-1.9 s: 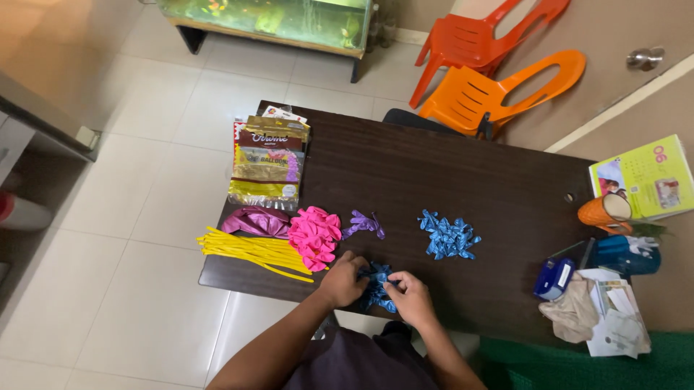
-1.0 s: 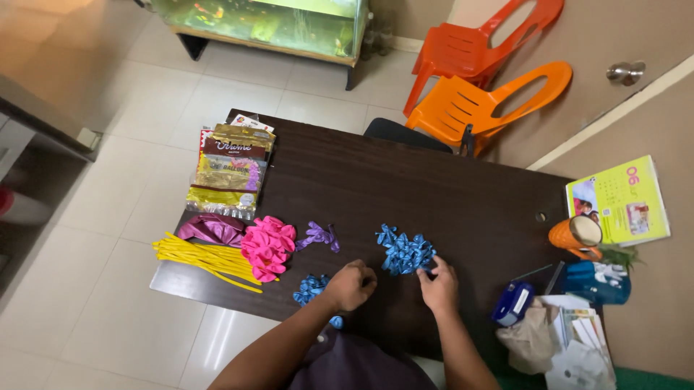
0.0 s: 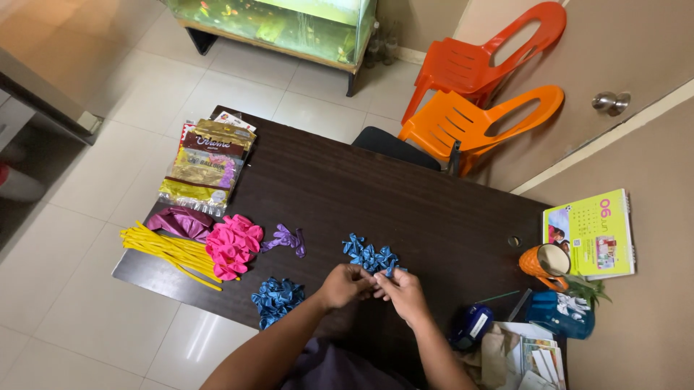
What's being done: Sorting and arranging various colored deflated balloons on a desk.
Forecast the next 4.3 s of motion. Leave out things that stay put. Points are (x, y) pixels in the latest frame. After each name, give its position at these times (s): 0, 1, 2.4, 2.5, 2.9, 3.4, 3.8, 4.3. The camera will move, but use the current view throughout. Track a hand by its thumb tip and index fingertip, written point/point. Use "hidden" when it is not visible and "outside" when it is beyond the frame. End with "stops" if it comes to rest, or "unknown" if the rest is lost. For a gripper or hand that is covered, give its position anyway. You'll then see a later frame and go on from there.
blue deflated balloon: (376, 281) (284, 287) hidden hidden hidden hidden hidden hidden
blue deflated balloon: hidden hidden hidden hidden (389, 279) (395, 282) (390, 284) (371, 283)
left hand: (374, 279)/(373, 282) (275, 288)/(277, 288) (282, 286)/(286, 276) (305, 284)/(308, 274) (376, 287)/(379, 276) (387, 284)/(393, 273) (389, 278)/(392, 269) (364, 283)/(363, 282)
right hand: (379, 276)/(376, 276) (304, 270)/(297, 285) (325, 298)/(328, 303) (343, 291)/(347, 289) (387, 287)/(398, 273) (395, 283)/(400, 281) (392, 288)/(389, 285) (381, 281)/(374, 285)

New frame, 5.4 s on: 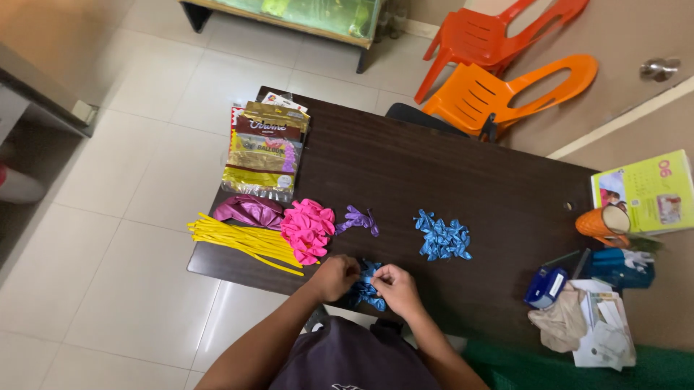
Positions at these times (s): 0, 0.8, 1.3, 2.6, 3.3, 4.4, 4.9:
pile of blue deflated balloons: (367, 286) (367, 286) (367, 286) (367, 286) (367, 275) (357, 270) (357, 270)
blue deflated balloon: hidden hidden (461, 255) (435, 255) hidden hidden hidden
left hand: (355, 280)/(355, 274) (421, 256)/(420, 254) (453, 258)/(452, 253) (429, 252)/(426, 249) (364, 303)/(362, 246) (421, 273)/(426, 244) (456, 235)/(456, 223)
right hand: (372, 280)/(376, 277) (437, 267)/(437, 265) (465, 261)/(468, 256) (445, 260)/(442, 264) (379, 309)/(387, 278) (433, 266)/(439, 251) (470, 241)/(470, 230)

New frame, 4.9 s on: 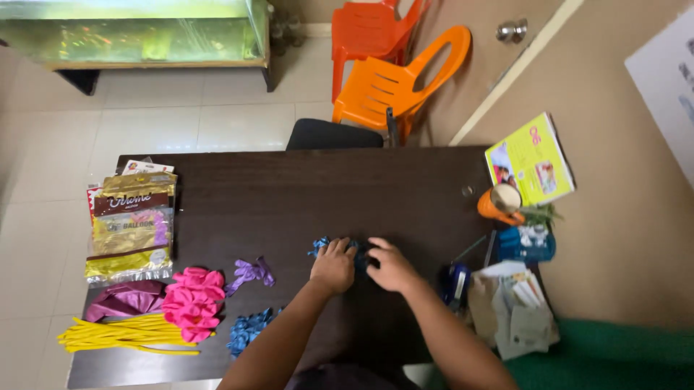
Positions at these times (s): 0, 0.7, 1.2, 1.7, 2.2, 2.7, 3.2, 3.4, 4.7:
blue deflated balloon: hidden (356, 261) (287, 302) (241, 333) (248, 340) hidden hidden hidden hidden
blue deflated balloon: hidden hidden hidden hidden hidden hidden (356, 265) (361, 264) (227, 323)
left hand: (352, 264)/(354, 248) (351, 267)/(350, 260) (271, 310)/(272, 305) (220, 348)/(221, 339) (228, 364)/(222, 344) (290, 329)/(293, 318) (339, 290)/(342, 276) (344, 275)/(353, 258) (203, 340)/(201, 333)
right hand: (369, 265)/(369, 252) (361, 263)/(358, 251) (300, 301)/(297, 294) (253, 329)/(253, 325) (265, 336)/(268, 327) (328, 313)/(329, 307) (363, 273)/(370, 258) (363, 268)/(366, 264) (236, 323)/(238, 317)

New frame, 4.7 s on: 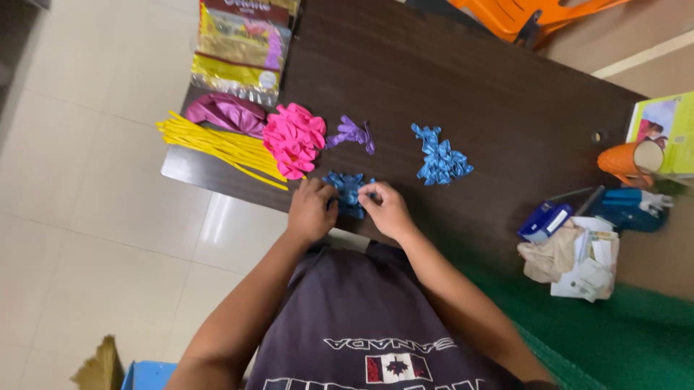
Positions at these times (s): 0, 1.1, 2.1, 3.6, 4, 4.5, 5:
blue deflated balloon: (350, 196) (365, 190) hidden hidden hidden hidden hidden
blue deflated balloon: hidden (424, 182) (355, 195) hidden hidden hidden hidden
blue deflated balloon: hidden hidden hidden (458, 180) (446, 175) (371, 198) hidden
left hand: (336, 203)/(336, 197) (418, 206)/(414, 196) (343, 202)/(342, 196) (460, 184)/(455, 184) (444, 176)/(440, 178) (361, 206)/(358, 201) (345, 216)/(342, 204)
right hand: (361, 199)/(362, 194) (425, 184)/(434, 184) (363, 195)/(362, 202) (460, 184)/(457, 179) (452, 175)/(444, 176) (379, 198)/(377, 199) (377, 206)/(386, 195)

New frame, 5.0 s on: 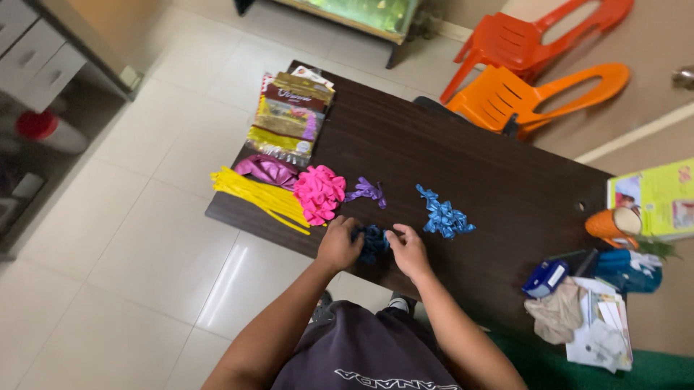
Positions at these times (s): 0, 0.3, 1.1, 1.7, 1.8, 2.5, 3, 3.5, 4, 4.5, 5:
pile of blue deflated balloons: (372, 244) (372, 244) (372, 244) (372, 244) (372, 244) (359, 215) (354, 219) (351, 227) stops
blue deflated balloon: hidden hidden (433, 194) (430, 194) (418, 195) hidden hidden hidden hidden hidden hidden
blue deflated balloon: hidden hidden hidden hidden hidden hidden hidden hidden (465, 223) (427, 210) (348, 217)
left hand: (361, 237)/(358, 226) (389, 240)/(389, 230) (424, 202)/(432, 190) (423, 190)/(421, 188) (413, 192)/(411, 191) (360, 236)/(350, 199) (346, 242)/(344, 203) (392, 233)/(393, 211) (416, 203)/(421, 195) (419, 210)/(419, 207) (335, 219)/(338, 214)
right hand: (388, 233)/(396, 227) (416, 242)/(417, 236) (466, 211)/(464, 209) (428, 195)/(428, 187) (417, 197)/(419, 193) (367, 233)/(373, 199) (366, 224)/(367, 199) (413, 225)/(413, 212) (466, 238)/(468, 228) (427, 217)/(431, 200) (352, 219)/(355, 221)

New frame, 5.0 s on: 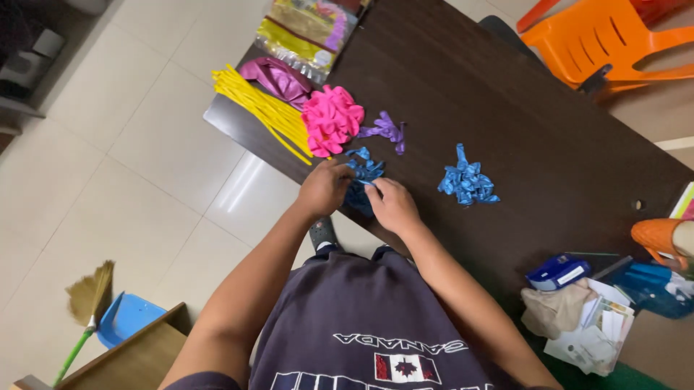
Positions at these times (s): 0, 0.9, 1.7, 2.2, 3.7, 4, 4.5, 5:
blue deflated balloon: hidden (511, 217) (489, 209) (380, 183) hidden hidden hidden hidden
blue deflated balloon: hidden hidden hidden hidden (496, 200) (516, 199) (479, 207) (357, 182)
left hand: (347, 182)/(351, 177) (493, 237)/(497, 227) (493, 216)/(488, 217) (367, 187)/(370, 178) (493, 246)/(501, 229) (494, 243)/(494, 237) (451, 215)/(461, 191) (343, 184)/(340, 184)
right hand: (366, 186)/(370, 188) (513, 226)/(529, 209) (489, 212)/(488, 205) (390, 188)/(386, 185) (499, 203)/(507, 198) (527, 197)/(529, 198) (493, 206)/(492, 207) (368, 184)/(371, 184)

